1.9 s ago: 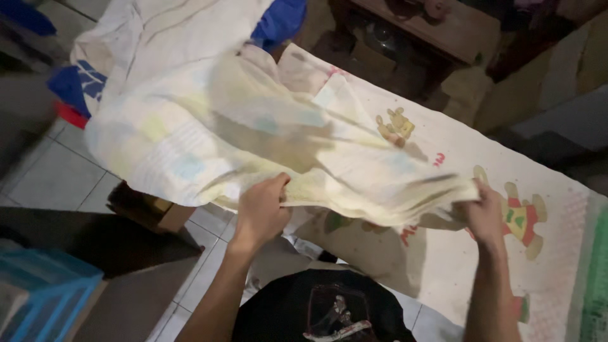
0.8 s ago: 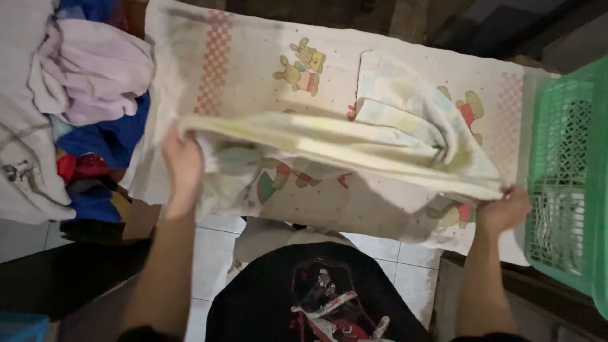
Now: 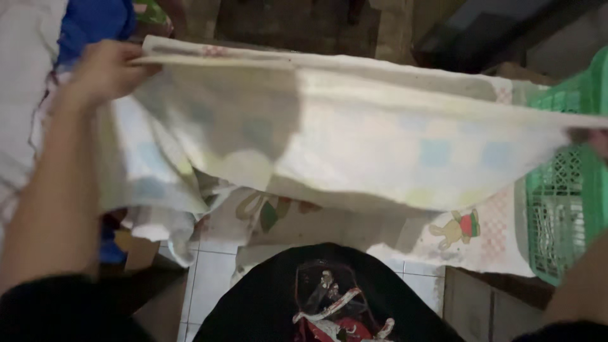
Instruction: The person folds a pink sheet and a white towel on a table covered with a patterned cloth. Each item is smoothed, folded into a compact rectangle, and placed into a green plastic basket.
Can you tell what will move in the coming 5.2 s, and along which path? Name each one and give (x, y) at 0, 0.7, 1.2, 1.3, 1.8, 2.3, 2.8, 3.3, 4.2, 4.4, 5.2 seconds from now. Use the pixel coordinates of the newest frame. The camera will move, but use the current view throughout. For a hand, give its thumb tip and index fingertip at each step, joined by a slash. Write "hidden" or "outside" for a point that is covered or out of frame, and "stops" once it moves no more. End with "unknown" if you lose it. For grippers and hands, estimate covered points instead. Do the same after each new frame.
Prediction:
white towel with pastel yellow and blue checks: (318, 133) (329, 140) (302, 138) (302, 141) (314, 163) (309, 173) (302, 173) (305, 168) (361, 172) (386, 169) (375, 162)
left hand: (154, 71)/(147, 66) (208, 204)/(202, 207) (173, 178)/(181, 170) (174, 182)/(176, 175) (173, 241)/(181, 234) (139, 242)/(151, 232) (106, 236)/(74, 229) (107, 249)/(111, 242) (342, 195)/(339, 186) (415, 217)/(410, 208) (314, 133)/(309, 136)
right hand: (570, 113)/(565, 108) (498, 206)/(491, 203) (426, 170)/(412, 170) (432, 169)/(420, 162) (469, 227)/(464, 224) (485, 266)/(477, 254) (488, 277)/(488, 262) (493, 281)/(487, 271) (490, 260)/(495, 257) (480, 257)/(500, 257) (407, 226)/(398, 231)

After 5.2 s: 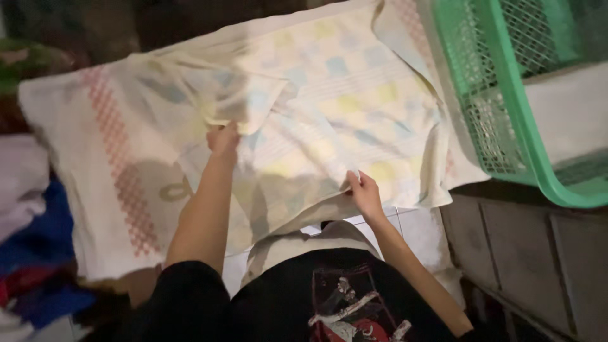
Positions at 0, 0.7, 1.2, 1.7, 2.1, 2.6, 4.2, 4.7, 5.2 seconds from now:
white towel with pastel yellow and blue checks: (299, 123) (362, 146) (388, 140) (397, 144) (393, 146) (397, 147) (394, 151) (376, 126) (373, 124)
left hand: (232, 119)/(231, 124) (379, 24)/(383, 11) (400, 30)/(389, 29) (390, 15)/(387, 11) (381, 22)/(374, 15) (379, 20)/(375, 15) outside (318, 35)/(304, 15) (255, 80)/(250, 80)
right hand: (349, 172)/(346, 180) (456, 211)/(451, 209) (471, 207)/(465, 204) (497, 200)/(494, 198) (485, 187)/(481, 186) (489, 187)/(486, 180) (499, 184)/(495, 186) (492, 181)/(490, 178) (465, 111)/(477, 98)

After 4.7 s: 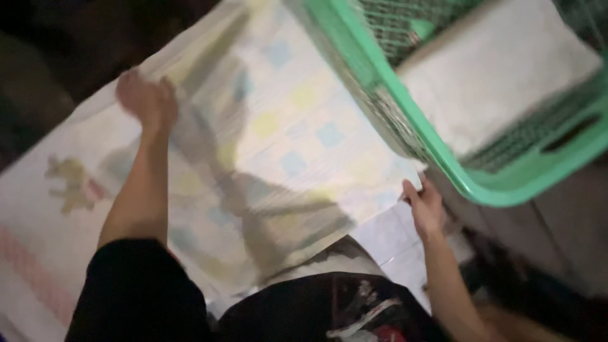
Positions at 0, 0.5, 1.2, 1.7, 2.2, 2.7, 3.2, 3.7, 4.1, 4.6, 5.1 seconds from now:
white towel with pastel yellow and blue checks: (266, 152) (244, 156) (241, 164) (250, 167) (256, 154) (241, 157) (252, 165) (254, 179) (221, 214) (209, 163) (223, 127)
left hand: (163, 79)/(134, 66) (131, 137)/(131, 137) (124, 128)/(128, 130) (124, 125)/(128, 126) (219, 263)/(221, 259) (193, 283)/(207, 288) (210, 293)/(219, 295) (217, 307)/(222, 310) (148, 333)/(156, 315) (92, 183)/(102, 182) (106, 126)/(111, 131)
right hand: (406, 184)/(408, 178) (341, 120)/(352, 101) (324, 45)/(341, 41) (335, 38)/(349, 27) (383, 148)/(410, 144) (386, 174)/(406, 167) (405, 201)/(424, 198) (415, 215)/(418, 213) (436, 194)/(435, 180) (374, 45)/(371, 44) (348, 10)/(344, 13)

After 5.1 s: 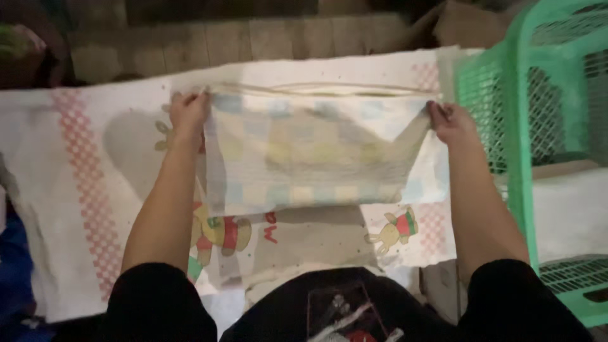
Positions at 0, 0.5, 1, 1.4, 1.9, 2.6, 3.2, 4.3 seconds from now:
white towel with pastel yellow and blue checks: (325, 147) (328, 145) (330, 151) (330, 151) (330, 151) (315, 149) (298, 157) (316, 184)
left hand: (205, 93)/(204, 99) (209, 91)/(205, 98) (311, 170)/(303, 137) (261, 169)/(244, 139) (309, 181)/(308, 148) (218, 120)/(212, 103) (151, 206)/(149, 193) (213, 216)/(204, 211)
right hand: (450, 99)/(444, 99) (451, 89)/(456, 89) (350, 150)/(368, 116) (409, 164)/(431, 138) (333, 161)/(343, 129) (400, 121)/(404, 105) (478, 171)/(478, 159) (418, 172)/(424, 165)

